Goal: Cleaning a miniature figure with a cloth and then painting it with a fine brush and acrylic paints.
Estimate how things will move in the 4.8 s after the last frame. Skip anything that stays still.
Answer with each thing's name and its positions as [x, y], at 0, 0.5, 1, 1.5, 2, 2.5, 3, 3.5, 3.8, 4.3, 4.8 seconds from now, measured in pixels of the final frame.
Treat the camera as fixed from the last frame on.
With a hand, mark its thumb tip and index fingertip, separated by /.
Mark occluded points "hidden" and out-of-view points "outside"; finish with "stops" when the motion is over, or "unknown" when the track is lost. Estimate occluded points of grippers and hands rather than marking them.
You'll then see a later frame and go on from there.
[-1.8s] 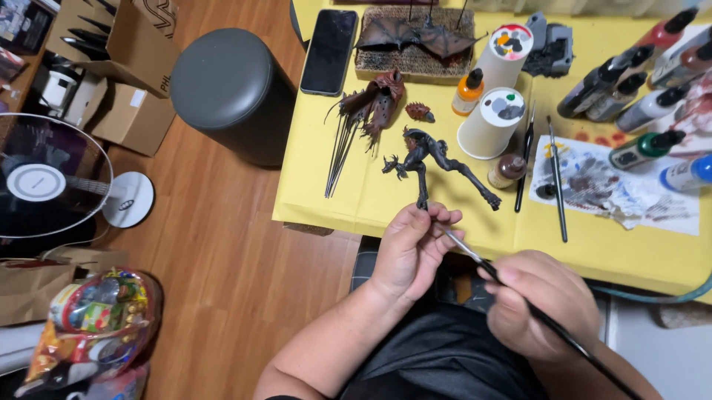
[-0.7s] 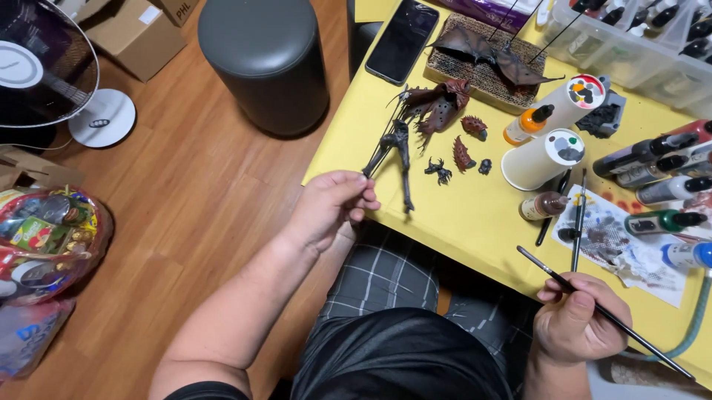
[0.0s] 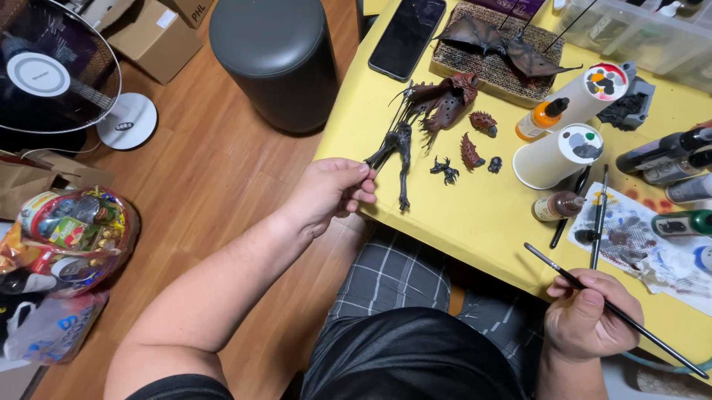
long black paintbrush: [614, 310] [608, 309] [616, 311] [626, 313] outside [685, 156] outside [684, 296] [633, 290] [611, 287] outside
small dark figure claw: [451, 174] [451, 174] [451, 174] [482, 202] [516, 232] [516, 233] [514, 219] [509, 207] stops
left hand: [369, 169]/[373, 178] [357, 168]/[368, 174] [431, 188]/[437, 192] [476, 187]/[468, 192] [519, 240]/[527, 221] [514, 230]/[529, 217] [514, 223]/[523, 206] [505, 211]/[501, 204] [504, 206]/[502, 203] [504, 204]/[503, 204] [500, 208]/[503, 203]
right hand: [592, 288]/[589, 281] [587, 288]/[581, 280] [593, 292]/[589, 282] [615, 295]/[594, 290] outside [647, 135]/[637, 141] [685, 145]/[667, 146] [654, 279]/[656, 270] [607, 269]/[600, 266] [583, 262]/[580, 261] outside

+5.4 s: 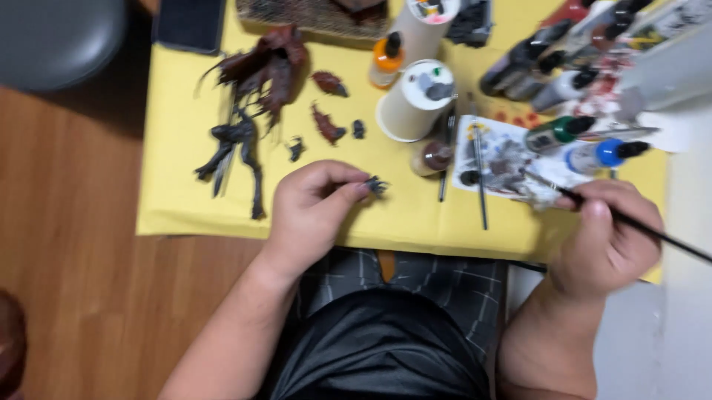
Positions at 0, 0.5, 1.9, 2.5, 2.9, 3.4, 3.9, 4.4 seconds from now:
long black paintbrush: [623, 219] [484, 263] [464, 258] [447, 266] [453, 265] [496, 264] [492, 264] [493, 269]
right hand: [596, 196]/[587, 195] [448, 243]/[440, 234] [426, 236]/[421, 224] [421, 246]/[419, 231] [424, 244]/[424, 232] [458, 238]/[451, 229] [453, 234]/[446, 231] [449, 243]/[444, 236]

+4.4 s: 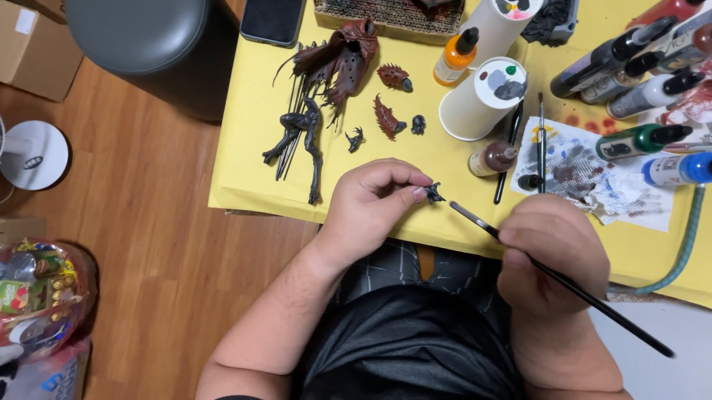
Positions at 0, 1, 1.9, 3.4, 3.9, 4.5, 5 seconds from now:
long black paintbrush: [556, 277] [571, 253] [591, 277] [559, 292] [603, 292] [609, 300] [584, 301]
small dark figure claw: [434, 193] [430, 204] [448, 215] [458, 238] [452, 241] [454, 242] [460, 242]
left hand: [424, 191]/[429, 183] [418, 201]/[393, 192] [435, 241]/[421, 252] [443, 271]/[430, 276] [424, 271]/[419, 283] [424, 279]/[417, 288] [440, 282]/[427, 284]
right hand: [511, 244]/[504, 238] [532, 230]/[517, 225] [534, 244]/[523, 239] [511, 272]/[495, 260] [542, 270]/[527, 259] [547, 276]/[532, 265] [524, 281]/[507, 270]

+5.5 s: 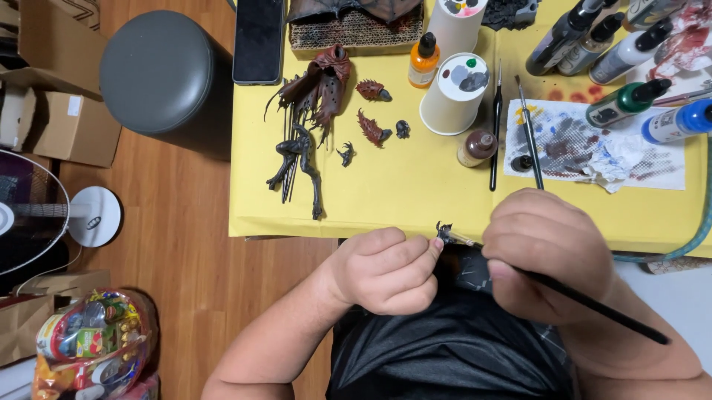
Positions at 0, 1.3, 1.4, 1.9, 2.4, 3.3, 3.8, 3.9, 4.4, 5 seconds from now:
long black paintbrush: [554, 286] [584, 233] [575, 226] [591, 219] [587, 252] [552, 244] [538, 254] [538, 255] [497, 273] [499, 270]
small dark figure claw: [444, 232] [439, 237] [438, 237] [435, 227] [433, 215] [424, 207] [427, 201] [427, 200] [419, 189] [419, 183]
left hand: [431, 273]/[422, 279] [413, 275]/[411, 285] [413, 277]/[413, 285] [424, 241]/[400, 269] [423, 227]/[392, 241] [418, 215]/[383, 219] [421, 209]/[384, 212] [420, 207]/[383, 212] [411, 193]/[374, 197] [409, 189]/[374, 193]
right hand: [497, 271]/[484, 254] [523, 224]/[513, 238] [513, 220]/[505, 232] [538, 213]/[528, 215] [527, 232]/[516, 231] [498, 226]/[491, 226] [491, 235]/[483, 229] [493, 238]/[486, 234] [461, 250]/[459, 239] [462, 252]/[460, 241]

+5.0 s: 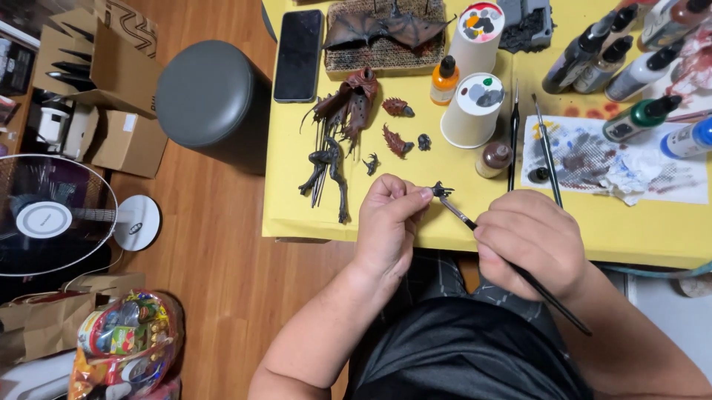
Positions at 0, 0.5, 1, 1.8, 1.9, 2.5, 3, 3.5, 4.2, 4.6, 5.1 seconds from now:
long black paintbrush: [514, 266] [496, 257] [512, 266] [586, 245] [585, 246] [583, 247] [471, 250] [473, 235] [500, 237] [485, 230] [513, 231]
small dark figure claw: [441, 191] [440, 189] [444, 191] [423, 187] [423, 187] [423, 187] [423, 187] [427, 187] [428, 190] [427, 189] [420, 186]
left hand: [430, 194]/[398, 197] [428, 191]/[398, 194] [431, 195]/[400, 202] [404, 166]/[405, 175] [401, 168]/[406, 175] [355, 212]/[351, 225] [387, 205]/[397, 181] [403, 190]/[416, 181] [406, 189]/[413, 192] [406, 190]/[413, 191] [391, 191]/[393, 188]
right hand: [478, 247]/[477, 239] [465, 238]/[462, 232] [476, 246]/[474, 239] [553, 231]/[544, 226] [552, 231]/[545, 226] [549, 233]/[544, 227] [444, 232]/[446, 226] [446, 218]/[448, 214] [467, 220]/[471, 218] [457, 214]/[459, 215] [480, 216]/[481, 214]

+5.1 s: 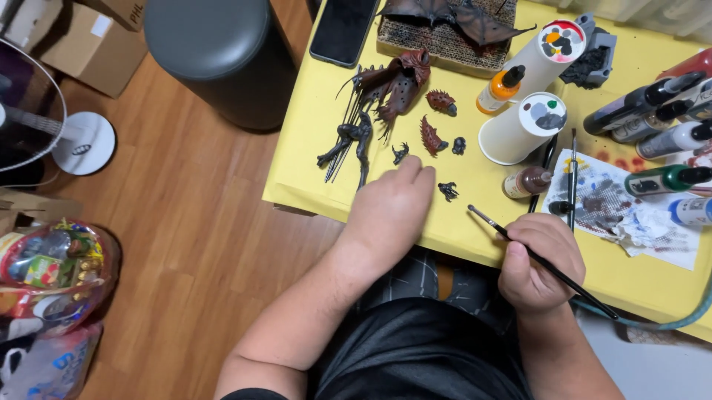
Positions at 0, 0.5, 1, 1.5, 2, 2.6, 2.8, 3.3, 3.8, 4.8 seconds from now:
long black paintbrush: [541, 260] [548, 264] [597, 258] [568, 254] [580, 251] [601, 235] [605, 239] [576, 250] [564, 274] [560, 297]
small dark figure claw: [400, 153] [400, 153] [452, 200] [461, 206] [464, 207] [462, 209] [461, 209] [459, 206] [457, 203] [454, 201]
left hand: [418, 187]/[420, 185] [388, 168]/[389, 170] [436, 206]/[437, 206] [451, 214]/[441, 213] [456, 212]/[443, 214] [448, 215]/[443, 212] [448, 214]/[442, 212] [444, 212]/[440, 211] [451, 204]/[447, 214] [439, 201]/[443, 216]
right hand: [512, 237]/[508, 234] [520, 238]/[514, 237] [555, 234]/[543, 229] [529, 229]/[526, 226] [539, 231]/[533, 223] [557, 217]/[543, 214] [560, 220]/[545, 218] [534, 231]/[528, 222] [526, 241]/[519, 237] [522, 267]/[514, 256]

